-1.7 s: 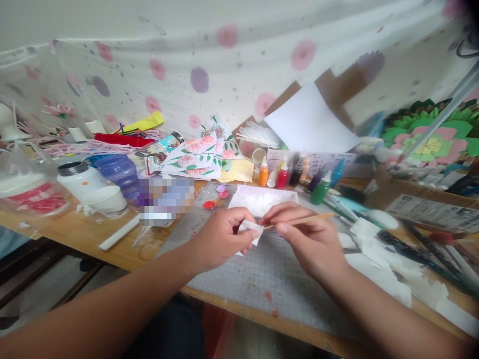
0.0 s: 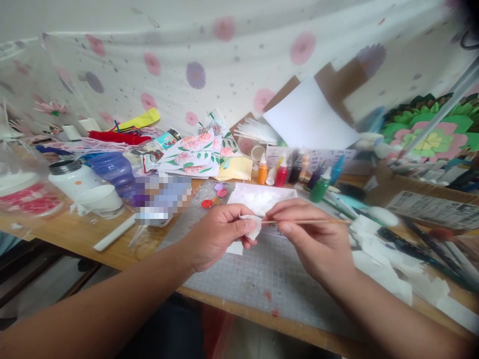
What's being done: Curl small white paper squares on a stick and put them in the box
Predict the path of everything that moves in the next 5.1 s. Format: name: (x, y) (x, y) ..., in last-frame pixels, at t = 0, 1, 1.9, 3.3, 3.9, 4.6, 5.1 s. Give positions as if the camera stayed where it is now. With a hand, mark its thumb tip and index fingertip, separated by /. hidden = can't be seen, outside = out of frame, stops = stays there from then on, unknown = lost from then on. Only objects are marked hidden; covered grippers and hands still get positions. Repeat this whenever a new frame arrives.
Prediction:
thin wooden stick: (305, 221) (304, 222) (299, 225) (296, 230) (294, 233) stops
left hand: (261, 223)/(257, 231) (259, 229)/(256, 231) (258, 232)/(256, 236) (262, 235)/(255, 244) (263, 237)/(256, 243) (263, 237)/(256, 242) (258, 231)/(252, 245)
right hand: (277, 225)/(275, 223) (274, 226)/(270, 228) (270, 229)/(266, 232) (270, 231)/(264, 234) stops

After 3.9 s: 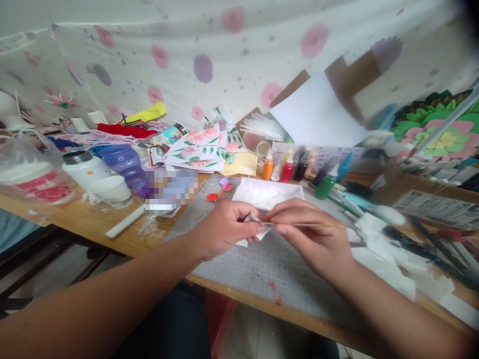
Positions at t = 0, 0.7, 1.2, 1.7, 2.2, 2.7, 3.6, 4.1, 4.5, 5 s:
small white paper square: (258, 226) (259, 225) (259, 226) (259, 226) (258, 226) (262, 220) stops
left hand: (270, 229)/(262, 235) (270, 229)/(262, 234) (265, 223)/(259, 236) (265, 222)/(259, 224) (258, 212)/(257, 212) (263, 219)/(257, 228) (258, 219)/(257, 223) (261, 216)/(258, 224) (262, 217)/(260, 225) (261, 220)/(258, 226)

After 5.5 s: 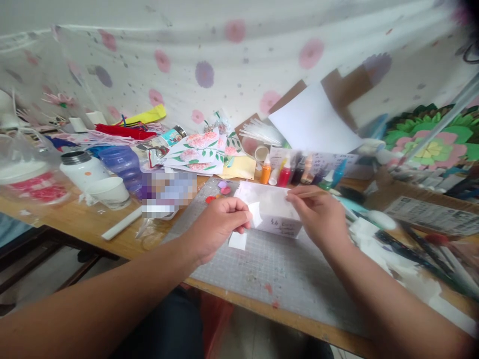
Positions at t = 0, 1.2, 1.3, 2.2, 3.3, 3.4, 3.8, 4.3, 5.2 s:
thin wooden stick: (313, 194) (309, 195) (310, 194) (300, 216) stops
small white paper square: (254, 213) (260, 210) (262, 208) (265, 214) stops
left hand: (252, 217)/(249, 221) (255, 218)/(253, 222) (253, 217)/(251, 221) (264, 216)/(261, 221) stops
right hand: (290, 195)/(288, 201) (287, 195)/(283, 200) (290, 193)/(287, 199) (276, 217)/(272, 220) stops

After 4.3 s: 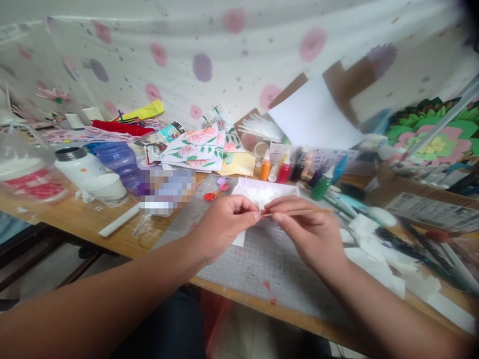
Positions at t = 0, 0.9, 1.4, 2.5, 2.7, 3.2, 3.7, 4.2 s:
thin wooden stick: (299, 211) (296, 211) (297, 213) (305, 217) (305, 219) (303, 220) (302, 217) (301, 215)
small white paper square: (263, 211) (260, 210) (257, 212) (253, 218) stops
left hand: (261, 216)/(257, 219) (260, 213)/(259, 219) (261, 216)/(256, 204) (263, 219)/(258, 227) (262, 218)/(256, 227) (261, 216)/(256, 225) (263, 220)/(259, 220) (260, 219)/(258, 208)

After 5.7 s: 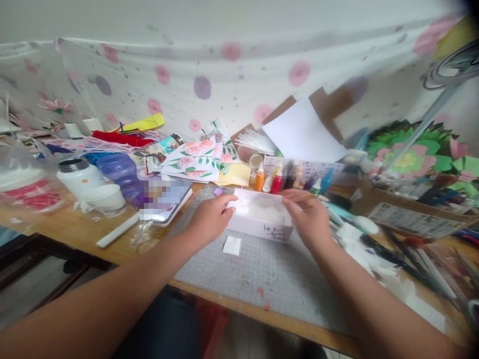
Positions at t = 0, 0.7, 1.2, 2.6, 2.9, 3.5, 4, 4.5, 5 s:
thin wooden stick: (303, 201) (296, 217) (284, 223) (292, 218) (290, 223) (291, 216) (287, 219) (297, 227) (294, 229)
small white paper square: (232, 245) (238, 240) (244, 231) (252, 221) (256, 224) (240, 215) (238, 228) (248, 225) (246, 228)
small white paper square: hidden hidden hidden hidden hidden (258, 219) (252, 255) stops
left hand: (234, 207)/(238, 202) (236, 237)/(233, 243) (248, 233)/(241, 223) (247, 216)/(238, 217) (254, 218)/(252, 230) (241, 217)/(233, 223) (245, 222)/(238, 229) (257, 226)/(256, 224) (254, 230)/(250, 232)
right hand: (284, 198)/(284, 203) (273, 214)/(269, 219) (264, 229)/(261, 231) (267, 223)/(266, 227) (266, 226)/(264, 228) (268, 216)/(268, 225) (266, 222)/(265, 227) (273, 229)/(271, 226) (270, 232)/(268, 228)

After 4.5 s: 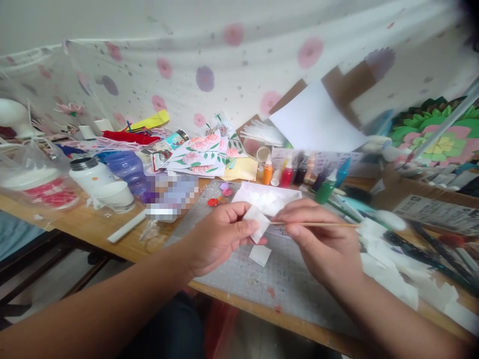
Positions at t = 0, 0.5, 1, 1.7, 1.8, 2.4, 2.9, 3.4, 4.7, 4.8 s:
thin wooden stick: (313, 224) (310, 227) (307, 229) (306, 227) (307, 227) (303, 222) (304, 219) (305, 209) (307, 220) (307, 221)
small white paper square: (256, 222) (254, 225) (253, 227) (254, 227) (254, 226) (262, 214) (264, 212) (250, 203) (254, 220) (254, 221)
left hand: (266, 223)/(265, 221) (262, 227)/(258, 229) (264, 230)/(258, 232) (264, 230)/(258, 231) (264, 230)/(259, 228) (262, 218)/(251, 233) (260, 214)/(255, 227) (251, 208)/(245, 217) (264, 223)/(259, 231) (264, 223)/(261, 231)
right hand: (284, 227)/(282, 223) (281, 230)/(279, 226) (278, 233)/(275, 230) (277, 232)/(272, 234) (276, 232)/(272, 234) (275, 223)/(271, 225) (276, 221)/(272, 224) (281, 207)/(281, 213) (282, 225)/(280, 225) (281, 226)/(279, 225)

